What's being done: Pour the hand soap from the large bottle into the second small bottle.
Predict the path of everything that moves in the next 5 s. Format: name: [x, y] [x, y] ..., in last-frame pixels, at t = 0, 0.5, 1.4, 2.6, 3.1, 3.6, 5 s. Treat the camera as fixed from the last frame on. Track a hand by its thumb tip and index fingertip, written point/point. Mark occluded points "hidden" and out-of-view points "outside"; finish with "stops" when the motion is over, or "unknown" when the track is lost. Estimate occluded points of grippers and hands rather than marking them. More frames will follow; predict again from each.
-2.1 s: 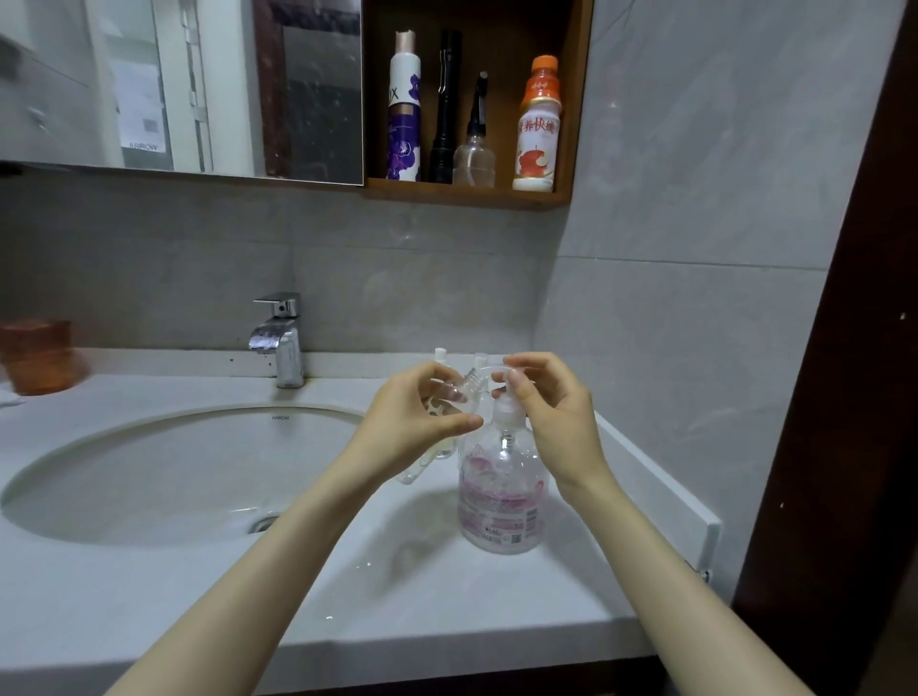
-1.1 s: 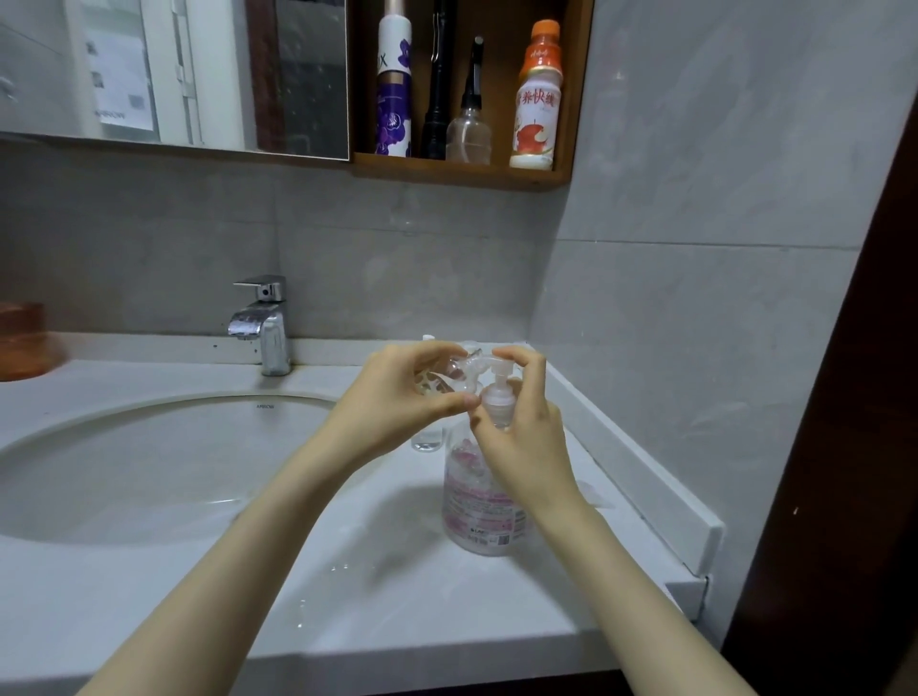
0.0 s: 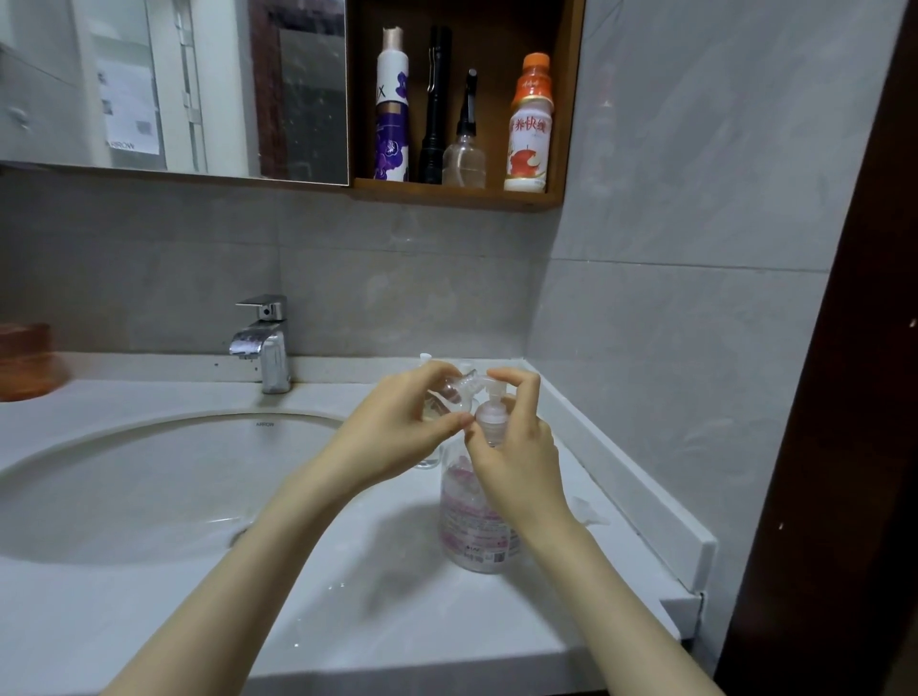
left hand: [473, 410]/[467, 373] [471, 412]/[466, 372] [472, 409]/[465, 369] [486, 405]/[471, 384] [477, 418]/[474, 400] [445, 415]/[458, 373] [456, 440]/[462, 397]
right hand: [465, 419]/[482, 379] [464, 421]/[482, 377] [464, 421]/[479, 376] [470, 388]/[465, 401] [465, 401]/[458, 406] [463, 384]/[448, 398] [467, 395]/[456, 404]

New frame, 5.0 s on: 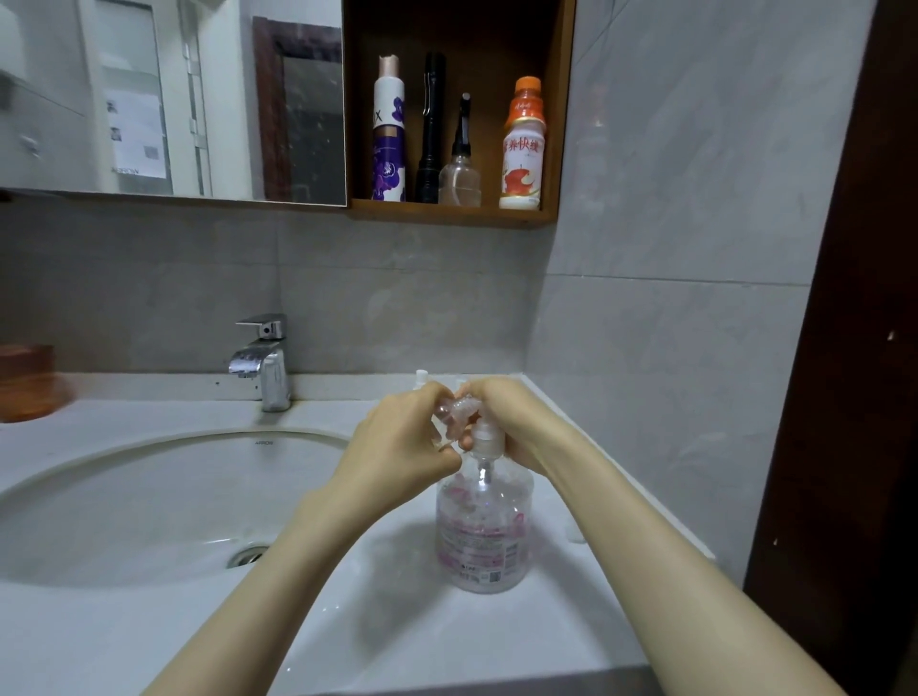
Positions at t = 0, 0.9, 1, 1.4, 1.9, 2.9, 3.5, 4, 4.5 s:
left hand: [451, 452]/[457, 408] [442, 445]/[456, 401] [446, 445]/[458, 400] [444, 436]/[455, 390] [448, 447]/[459, 403] [447, 444]/[460, 402] [447, 440]/[455, 396] [448, 443]/[456, 404] [451, 445]/[453, 403]
right hand: [462, 406]/[451, 416] [459, 400]/[453, 407] [464, 388]/[454, 412] [466, 392]/[449, 404] [469, 397]/[452, 417] [468, 397]/[453, 414] [470, 398]/[455, 404] [461, 366]/[450, 416] [463, 387]/[448, 404]

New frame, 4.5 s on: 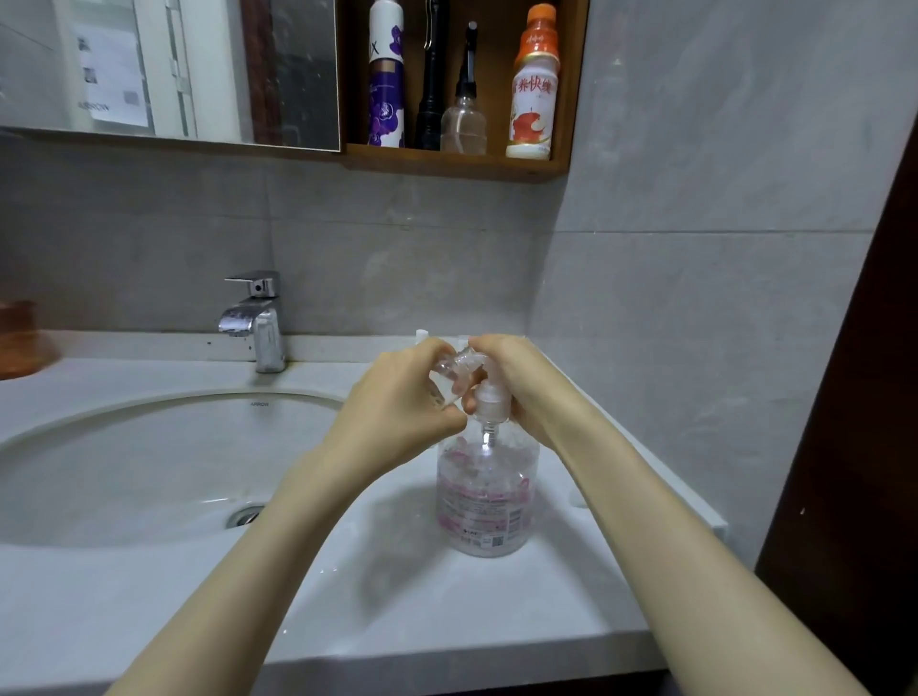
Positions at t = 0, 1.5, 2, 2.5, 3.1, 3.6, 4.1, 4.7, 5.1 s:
left hand: [457, 412]/[458, 369] [452, 409]/[458, 364] [448, 421]/[459, 378] [446, 410]/[458, 366] [449, 420]/[458, 377] [447, 412]/[456, 372] [455, 419]/[457, 382] [456, 403]/[444, 379] [447, 405]/[444, 390]
right hand: [469, 352]/[454, 370] [469, 314]/[464, 306] [468, 330]/[457, 324] [453, 317]/[453, 308] [457, 325]/[456, 315] [460, 322]/[454, 314] [468, 318]/[460, 309] [467, 309]/[456, 303] [464, 327]/[457, 319]

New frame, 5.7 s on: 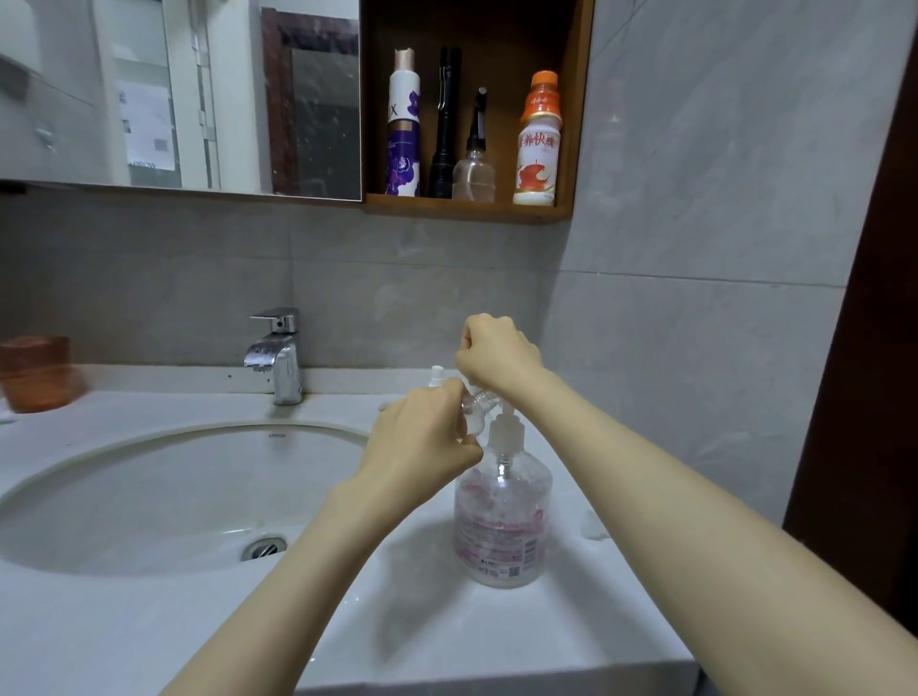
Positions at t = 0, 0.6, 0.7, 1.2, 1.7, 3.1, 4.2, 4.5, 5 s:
left hand: [460, 431]/[458, 411] [458, 434]/[460, 419] [460, 432]/[458, 418] [461, 435]/[462, 418] [457, 433]/[456, 419] [460, 437]/[460, 422] [458, 438]/[460, 421] [459, 437]/[460, 418] [463, 446]/[465, 433]

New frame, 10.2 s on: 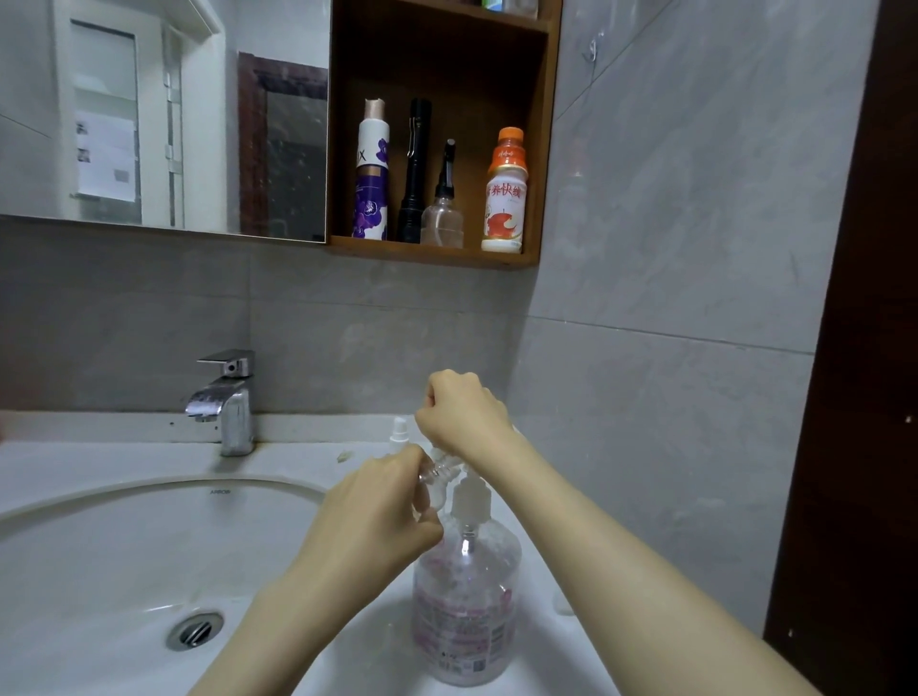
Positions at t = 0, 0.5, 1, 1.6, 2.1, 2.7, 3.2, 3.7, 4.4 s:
right hand: [439, 410]/[430, 408] [440, 406]/[431, 402] [439, 410]/[432, 405] [437, 408]/[430, 404] [438, 410]/[429, 406] [435, 410]/[428, 403] [439, 415]/[429, 410] [438, 406]/[431, 400] [444, 383]/[432, 390]

